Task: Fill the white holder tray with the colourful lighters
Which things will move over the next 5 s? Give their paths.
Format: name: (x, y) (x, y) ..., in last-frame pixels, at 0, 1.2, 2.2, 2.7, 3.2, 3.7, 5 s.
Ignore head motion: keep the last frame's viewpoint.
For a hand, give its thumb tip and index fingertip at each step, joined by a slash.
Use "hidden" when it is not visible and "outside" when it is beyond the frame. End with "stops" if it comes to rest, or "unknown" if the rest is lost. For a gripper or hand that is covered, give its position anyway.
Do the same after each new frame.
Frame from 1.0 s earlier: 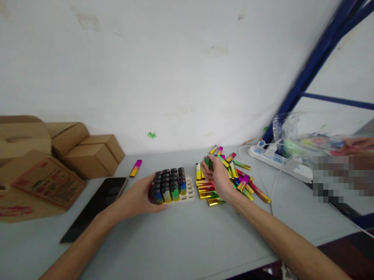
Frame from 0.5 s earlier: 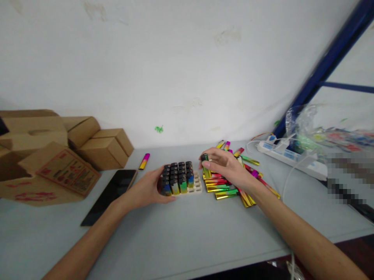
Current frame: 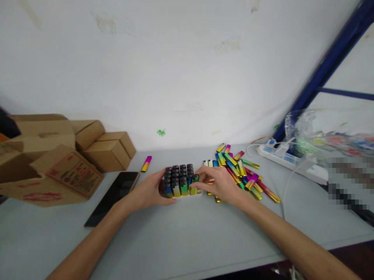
green and gold lighter: hidden (223, 154) (222, 148) (224, 154) (221, 152) (200, 170) (196, 170)
left hand: (176, 202)/(177, 175) (171, 198)/(174, 163) (170, 197)/(175, 165) stops
right hand: (190, 187)/(195, 182) (217, 156)/(222, 156) (215, 148)/(215, 151) (221, 145)/(223, 159) (220, 142)/(213, 154) (199, 169)/(200, 166) (209, 161)/(210, 160)

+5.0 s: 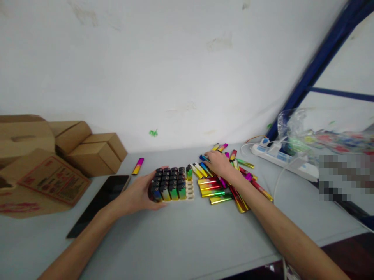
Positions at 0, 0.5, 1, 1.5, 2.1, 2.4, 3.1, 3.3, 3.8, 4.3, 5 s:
blue and gold lighter: (205, 159) (205, 157) (209, 164) (206, 159) (193, 179) (190, 176) stops
blue and gold lighter: (206, 169) hidden hidden hidden hidden hidden (207, 166) (206, 158) (216, 156) (205, 165) (192, 177)
left hand: (166, 204)/(170, 167) (166, 204)/(171, 168) (166, 204)/(171, 169) (167, 204)/(170, 171) (168, 206)/(171, 174) (167, 205)/(172, 173) (167, 204)/(171, 169) (167, 203)/(170, 170) (166, 203)/(170, 173) (166, 203)/(170, 176) (167, 201)/(165, 179)
right hand: (204, 161)/(205, 160) (203, 155)/(201, 159) (206, 156)/(209, 170) (205, 151)/(197, 157) (193, 176)/(194, 172) (191, 177)/(192, 172) (204, 167)/(204, 162) (203, 161)/(202, 160) (206, 151)/(214, 166) unknown

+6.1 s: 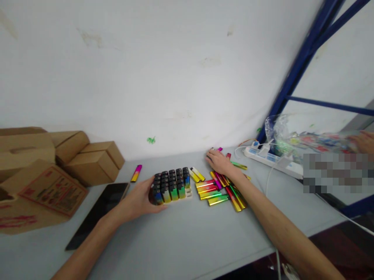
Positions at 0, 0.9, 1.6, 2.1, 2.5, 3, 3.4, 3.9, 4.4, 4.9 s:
silver and gold lighter: (211, 152) (201, 163) (210, 166) (199, 168) (190, 185) stops
magenta and gold lighter: (219, 150) (219, 150) (219, 150) (219, 150) (219, 150) (219, 150) (219, 150) (220, 150) (216, 149) (204, 151)
right hand: (206, 158)/(205, 156) (197, 163)/(197, 164) (200, 164)/(210, 172) (198, 165)/(196, 171) (189, 185)/(192, 180) (189, 186)/(190, 183) (185, 189)/(190, 179) (214, 153)/(214, 154) (212, 153)/(215, 151) (203, 155)/(203, 155)

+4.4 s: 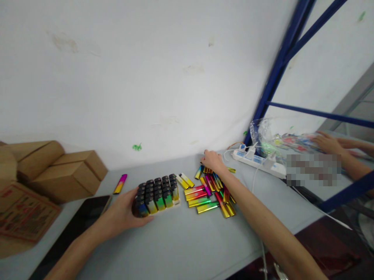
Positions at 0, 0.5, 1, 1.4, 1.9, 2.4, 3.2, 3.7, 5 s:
white holder tray filled with lighters: (158, 198) (158, 199) (158, 199) (159, 199) (159, 198) (160, 199) (160, 198) (161, 196) (157, 183)
magenta and gold lighter: (206, 154) (192, 157) (193, 168) (198, 170) (195, 171) (183, 191) (177, 195) (177, 196) (174, 182)
left hand: (151, 213)/(151, 193) (152, 215)/(154, 193) (153, 215)/(152, 193) (153, 215)/(152, 193) (154, 215)/(153, 192) (155, 218)/(153, 195) (156, 218)/(155, 188) (157, 215)/(153, 180) (154, 199)/(146, 165)
right hand: (202, 158)/(205, 156) (192, 161)/(192, 161) (188, 173)/(191, 172) (192, 164)/(200, 175) (190, 166)/(187, 172) (178, 189)/(183, 190) (174, 202)/(181, 194) (175, 214)/(171, 173) (169, 196)/(168, 162)

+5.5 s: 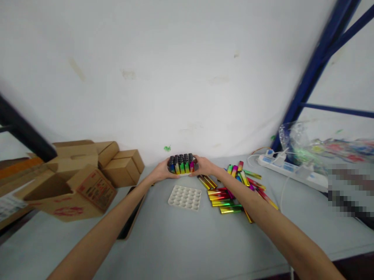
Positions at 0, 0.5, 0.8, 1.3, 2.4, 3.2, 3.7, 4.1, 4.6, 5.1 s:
white holder tray: (185, 198) (185, 198) (187, 196) (186, 194) (187, 196) (189, 196) (193, 197) (196, 199) stops
silver and gold lighter: hidden hidden hidden hidden (243, 174) (221, 170) (214, 170) (188, 188) (182, 186) (183, 186)
left hand: (181, 176)/(178, 159) (175, 196)/(174, 174) (182, 207)/(185, 188) (184, 204)/(183, 188) (185, 205)/(185, 189) (180, 207)/(179, 190) (186, 209)/(183, 192) (189, 210)/(184, 193) (189, 213)/(180, 200) (189, 210)/(180, 198)
right hand: (190, 177)/(190, 157) (205, 174)/(207, 169) (204, 179)/(207, 173) unknown

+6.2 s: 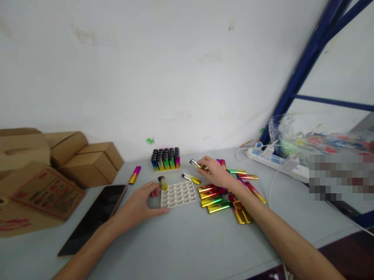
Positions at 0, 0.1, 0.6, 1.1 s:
silver and gold lighter: (198, 166) (197, 165) (197, 176) (189, 175)
right hand: (197, 171)/(194, 170) (196, 171)/(195, 170) (187, 174)/(201, 184) (185, 175)/(187, 180)

